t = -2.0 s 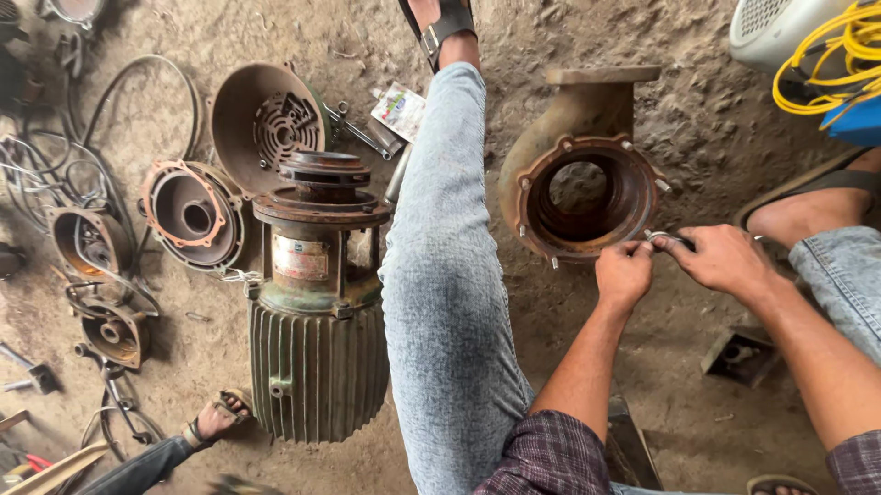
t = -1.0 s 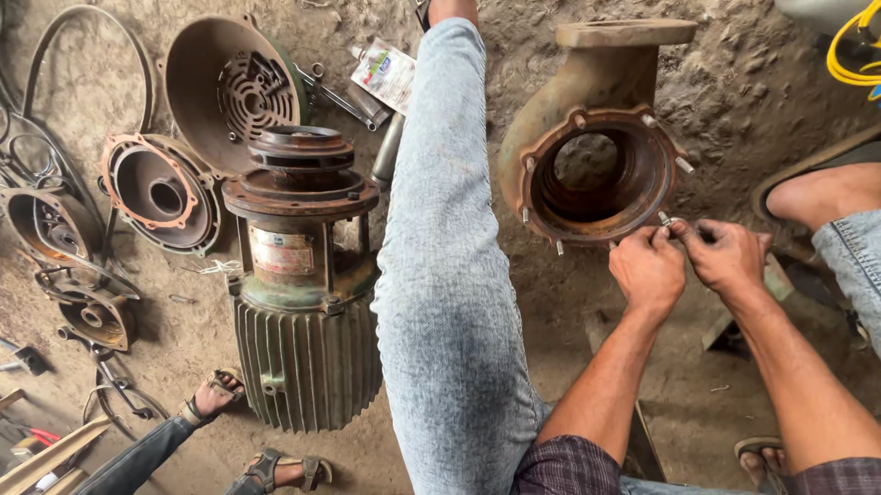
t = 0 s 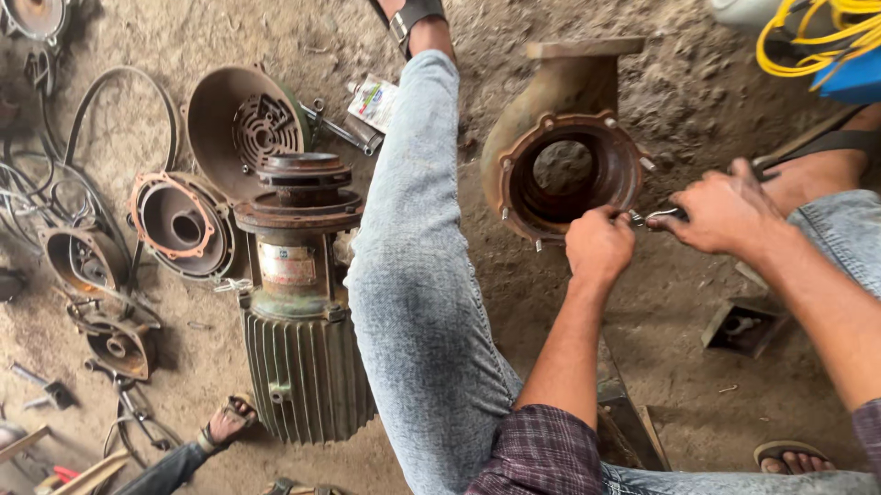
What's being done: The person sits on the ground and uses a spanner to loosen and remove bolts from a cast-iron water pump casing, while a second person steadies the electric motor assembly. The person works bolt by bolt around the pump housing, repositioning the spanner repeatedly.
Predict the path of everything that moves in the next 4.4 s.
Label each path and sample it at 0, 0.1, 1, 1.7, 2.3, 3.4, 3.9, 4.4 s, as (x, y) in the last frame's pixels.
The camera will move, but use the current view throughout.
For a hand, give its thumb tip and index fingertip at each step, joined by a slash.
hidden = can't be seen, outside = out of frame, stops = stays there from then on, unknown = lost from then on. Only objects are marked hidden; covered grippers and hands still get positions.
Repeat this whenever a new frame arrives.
steel open-ended spanner: (665, 216) (658, 209) (661, 212) (669, 222) (652, 217) (648, 226) hidden hidden
left hand: (626, 214)/(619, 212) (627, 224)/(620, 219) (639, 229)/(637, 223) (633, 227)/(634, 222) (627, 225)/(623, 216) (630, 219)/(632, 206) (642, 206)/(638, 183) (645, 191)/(631, 186)
right hand: (657, 226)/(683, 212) (652, 223)/(682, 210) (656, 222)/(669, 207) (640, 219)/(666, 216) (637, 222)/(652, 217) (638, 202)/(638, 208) (732, 139)/(732, 148) (692, 147)/(685, 155)

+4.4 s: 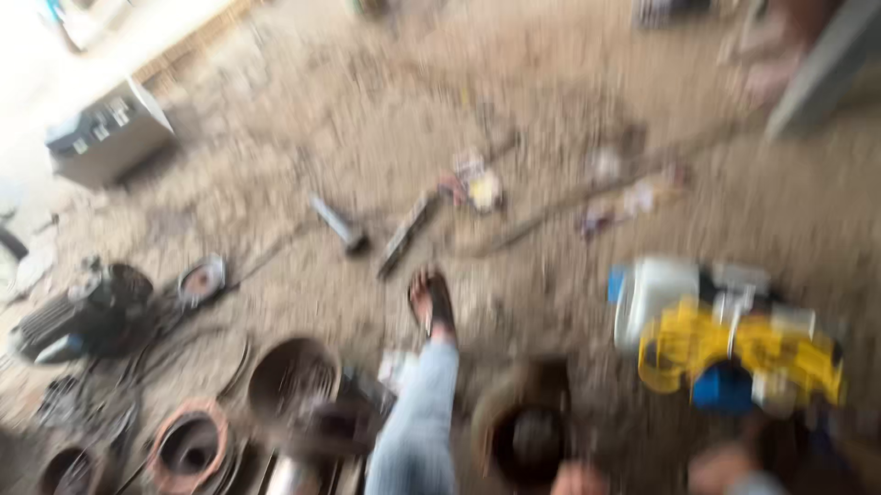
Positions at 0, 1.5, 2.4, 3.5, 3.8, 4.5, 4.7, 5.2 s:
left hand: outside/(588, 491) outside (566, 382)/(566, 372) (592, 398)/(574, 366) (595, 388)/(581, 372) (602, 375)/(588, 363) (607, 379)/(590, 365) (614, 380)/(598, 368)
right hand: (630, 455)/(630, 464) outside outside outside outside/(649, 490) outside/(637, 482) outside/(653, 491) outside

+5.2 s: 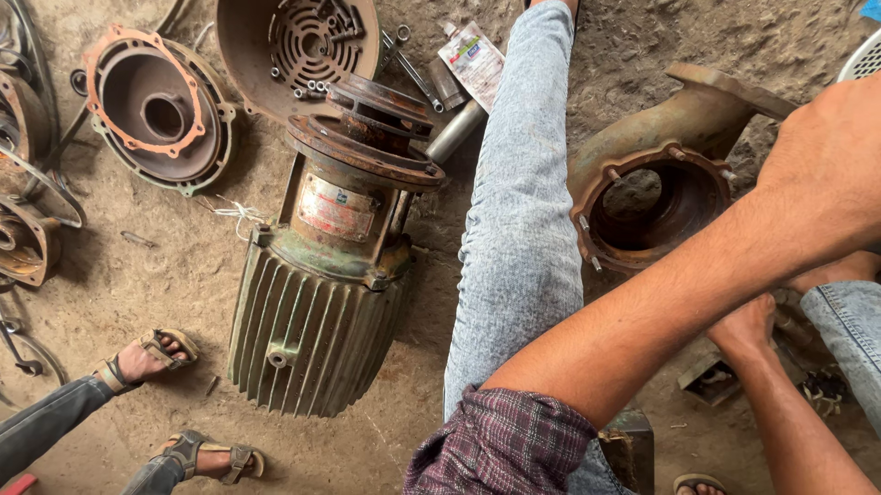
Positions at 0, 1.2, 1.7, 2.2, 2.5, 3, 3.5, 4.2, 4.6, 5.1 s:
left hand: outside outside outside/(876, 143) outside outside outside outside outside outside outside
right hand: (691, 300)/(724, 285) (699, 277)/(724, 264) (708, 258)/(732, 249) (675, 277)/(714, 245) (694, 271)/(716, 269) (678, 276)/(707, 253) (684, 282)/(706, 273) (697, 281)/(709, 286) (722, 252)/(756, 228) (721, 251)/(757, 234)

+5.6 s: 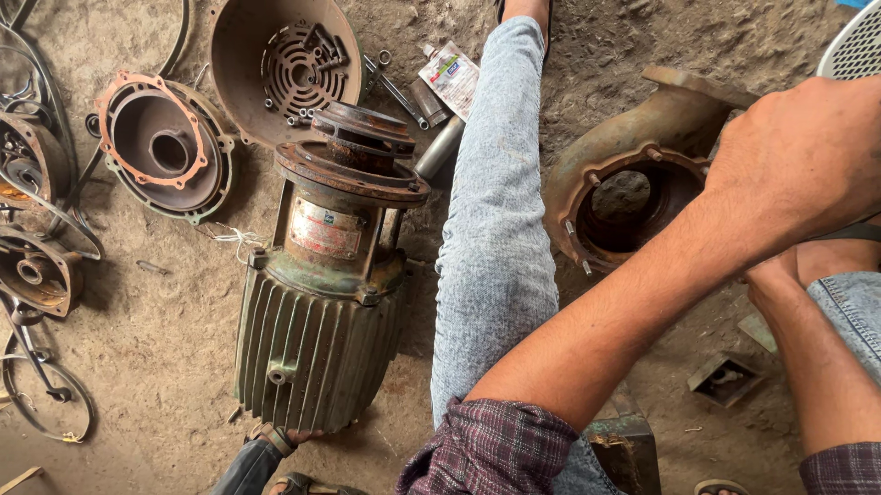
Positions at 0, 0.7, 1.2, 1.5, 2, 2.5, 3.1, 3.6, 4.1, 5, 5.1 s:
left hand: outside/(874, 122) outside/(871, 127) outside/(876, 125) outside/(876, 120) outside/(867, 124) (880, 155)/(867, 126) (873, 162)/(863, 124) (879, 159)/(848, 133) (840, 156)/(810, 145) (726, 211)/(693, 234) (728, 212)/(716, 230)
right hand: (707, 231)/(746, 193) (710, 238)/(744, 197) (725, 273)/(740, 254) (749, 249)/(753, 242) (756, 236)/(763, 241) (727, 233)/(767, 216) (712, 243)/(747, 214) (713, 232)/(757, 180) (716, 225)/(750, 201) (722, 232)/(745, 232) (720, 229)/(744, 232)

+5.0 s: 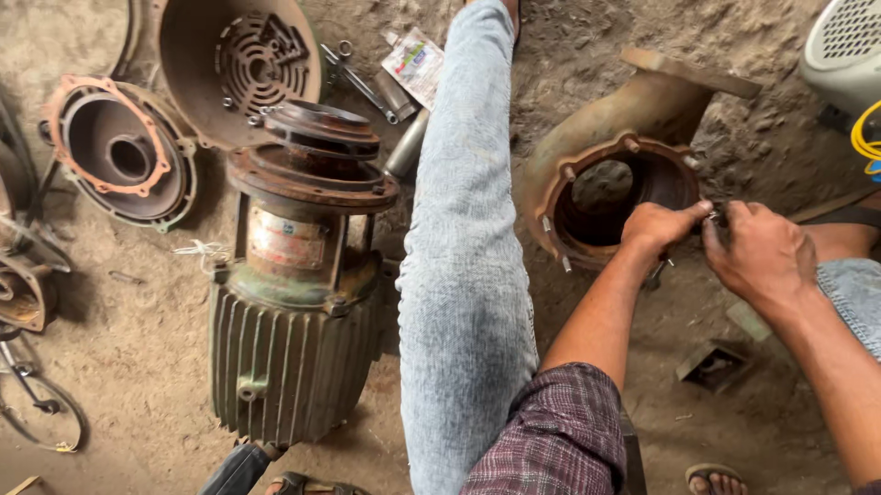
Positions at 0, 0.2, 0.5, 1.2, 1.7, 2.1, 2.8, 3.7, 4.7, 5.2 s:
steel open-ended spanner: hidden (658, 271) (658, 271) (662, 260) (689, 240) (769, 222) (749, 204) (741, 192) (710, 244) (759, 213)
left hand: (712, 202)/(679, 225) (714, 203)/(703, 221) (709, 203)/(711, 212) (708, 201)/(697, 215) (695, 202)/(686, 216) (710, 199)/(698, 213) (706, 202)/(712, 208) (702, 198)/(701, 206) (721, 195)/(711, 208) (709, 200)/(701, 211)
right hand: (707, 225)/(732, 224) (705, 223)/(731, 224) (705, 217)/(729, 225) (658, 263)/(684, 268) (679, 239)/(693, 228) (771, 232)/(781, 217) (744, 215)/(754, 190) (754, 201)/(749, 180) (715, 230)/(696, 252) (753, 219)/(785, 214)

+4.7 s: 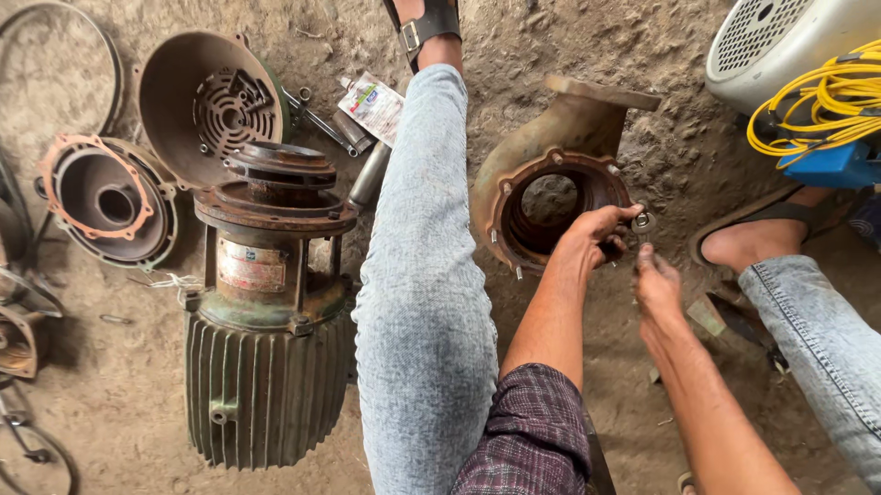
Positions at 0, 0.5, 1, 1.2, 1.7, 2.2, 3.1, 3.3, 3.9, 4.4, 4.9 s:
steel open-ended spanner: (644, 247) (684, 216) (679, 201) (683, 206) (649, 258) (685, 216) (642, 251) (679, 245) (674, 233) (677, 215) (678, 214)
left hand: (646, 202)/(640, 214) (637, 207)/(631, 217) (636, 206)/(633, 217) (636, 207)/(633, 219) (639, 211)/(636, 224) (638, 207)/(631, 221) (633, 210)/(633, 218) stops
right hand: (645, 234)/(633, 257) (678, 222)/(708, 215) (678, 213)/(694, 190) (683, 216)/(702, 195) (661, 238)/(638, 260) (680, 226)/(706, 215) (655, 235)/(638, 257) (669, 234)/(686, 254) (661, 236)/(684, 235) (653, 230)/(689, 211) (659, 230)/(697, 214)

